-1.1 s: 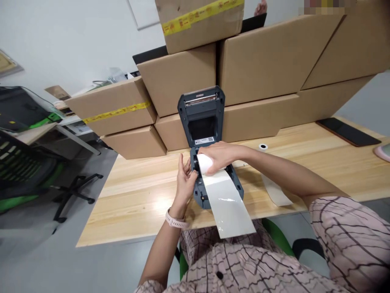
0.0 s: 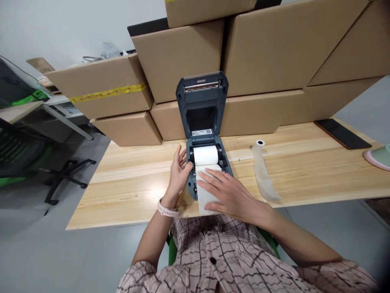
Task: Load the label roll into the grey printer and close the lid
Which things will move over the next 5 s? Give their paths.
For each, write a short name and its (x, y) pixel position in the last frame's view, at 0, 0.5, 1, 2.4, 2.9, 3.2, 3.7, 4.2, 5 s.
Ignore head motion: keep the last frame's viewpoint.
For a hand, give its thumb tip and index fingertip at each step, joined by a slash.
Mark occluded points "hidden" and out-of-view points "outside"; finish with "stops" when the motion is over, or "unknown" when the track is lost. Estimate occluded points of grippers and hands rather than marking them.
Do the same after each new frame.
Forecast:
grey label printer with hinged lid: (204, 145) (205, 145) (206, 145) (209, 163) (208, 164) (209, 163) (209, 165) (209, 153) (205, 141)
left hand: (194, 159)/(180, 144) (202, 188)/(184, 169) (203, 190)/(185, 169) (200, 189)/(182, 170) (205, 203)/(205, 219) (196, 202)/(195, 219) (192, 193)/(185, 173) (174, 156)/(180, 146) (194, 163)/(189, 143)
right hand: (204, 208)/(197, 184) (227, 228)/(209, 202) (225, 72)/(216, 69) (232, 197)/(216, 181) (227, 191)/(216, 181) (210, 192)/(208, 177) (234, 187)/(234, 163) (232, 163)/(232, 122) (202, 149)/(187, 129)

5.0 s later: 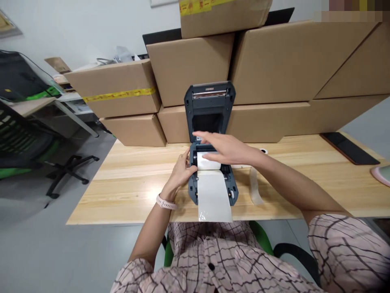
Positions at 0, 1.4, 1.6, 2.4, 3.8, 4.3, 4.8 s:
grey label printer with hinged lid: (209, 146) (209, 155) (209, 155) (210, 150) (209, 149) (210, 152) (212, 170)
large white label roll: (208, 161) (242, 146) stops
small narrow white paper roll: (263, 152) (263, 152) (263, 152) (204, 170) (210, 170) stops
left hand: (196, 167)/(192, 147) (193, 169)/(194, 149) (193, 169)/(194, 150) (194, 168)/(192, 150) (200, 164)/(192, 149) (194, 155)/(194, 149) (175, 154)/(175, 144)
right hand: (205, 154)/(192, 133) (245, 150)/(238, 128) (264, 156)/(258, 132) (202, 175)/(192, 161) (212, 195)/(204, 189) (241, 86)/(240, 74) (235, 182)/(218, 168)

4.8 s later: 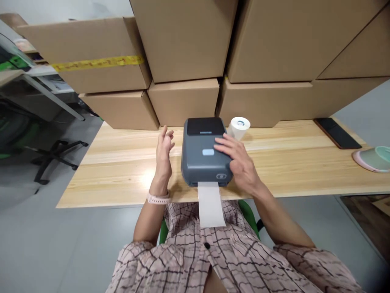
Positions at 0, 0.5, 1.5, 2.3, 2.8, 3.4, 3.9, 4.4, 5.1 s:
grey label printer with hinged lid: (206, 151) (205, 152) (209, 152) (204, 135) (204, 127) (205, 135) (204, 136) (204, 136) (204, 122)
large white label roll: (238, 129) (238, 129) (238, 129) (238, 129) (238, 129) (238, 129) (238, 129) (224, 134) (203, 141)
small narrow white paper roll: (204, 153) (204, 153) (204, 153) (204, 153) (200, 152) (276, 146) (251, 140) stops
left hand: (168, 135)/(168, 126) (198, 163)/(179, 145) (176, 180)/(177, 171) (195, 148)/(187, 132) (189, 150)/(193, 138) (189, 149)/(190, 135) (190, 148)/(187, 135) (189, 148)/(189, 135) (189, 149)/(191, 138)
right hand: (229, 162)/(213, 149) (225, 168)/(211, 158) (232, 176)/(233, 149) (220, 104)/(211, 90) (201, 148)/(197, 151) (275, 154)/(268, 147) (254, 143)/(253, 132) unknown

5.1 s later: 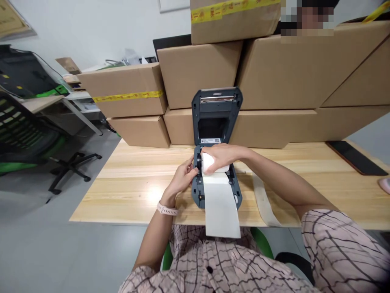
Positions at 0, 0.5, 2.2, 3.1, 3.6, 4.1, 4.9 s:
grey label printer with hinged lid: (214, 144) (214, 149) (216, 157) (217, 172) (217, 172) (217, 174) (220, 158)
left hand: (200, 169)/(201, 158) (199, 168)/(200, 156) (214, 205)/(183, 176) (206, 188)/(192, 167) (207, 217)/(202, 225) (192, 205)/(192, 207) (193, 158)/(191, 147)
right hand: (206, 175)/(202, 159) (214, 196)/(202, 178) (259, 120)/(231, 119) (231, 203)/(222, 183) (221, 196)/(217, 182) (233, 204)/(232, 177) (241, 153)/(250, 113)

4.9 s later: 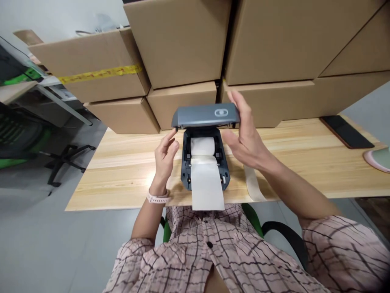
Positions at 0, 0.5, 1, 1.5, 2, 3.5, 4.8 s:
grey label printer with hinged lid: (205, 140) (204, 134) (204, 130) (205, 137) (204, 138) (204, 135) (203, 134)
large white label roll: (203, 146) (203, 146) (202, 149) (249, 122) (236, 131) stops
small narrow white paper roll: (250, 144) (250, 144) (250, 144) (250, 144) (250, 144) (202, 155) (203, 153)
left hand: (178, 143)/(178, 131) (191, 154)/(187, 140) (187, 156)/(190, 142) (187, 156)/(190, 141) (187, 156)/(190, 141) (188, 155)/(189, 140) (194, 152)/(190, 140)
right hand: (224, 133)/(235, 85) (204, 108)/(206, 73) (202, 158)/(185, 133) (246, 133)/(239, 96) (235, 137)/(230, 115) (201, 166)/(195, 163) (216, 188)/(202, 187)

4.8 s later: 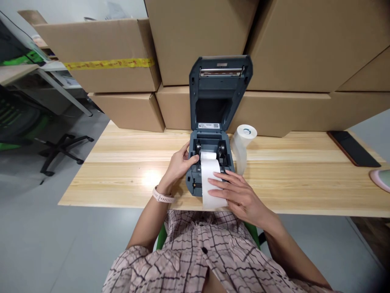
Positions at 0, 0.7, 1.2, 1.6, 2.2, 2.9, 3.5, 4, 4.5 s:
grey label printer with hinged lid: (211, 137) (211, 138) (214, 151) (212, 162) (212, 163) (211, 170) (218, 172) (211, 140) (211, 137)
left hand: (200, 155)/(197, 141) (195, 149)/(196, 141) (177, 140)/(179, 133) (202, 172)/(185, 148) (194, 195)/(196, 209) (200, 212)/(200, 218) (182, 181)/(181, 169) (203, 156)/(193, 134) (193, 157)/(188, 132)
right hand: (222, 196)/(208, 193) (267, 154)/(266, 118) (268, 116)/(236, 113) (227, 177)/(214, 167) (228, 177)/(214, 168) (205, 198)/(207, 171) (241, 160)/(252, 111) (221, 133)/(209, 128) (206, 161)/(196, 159)

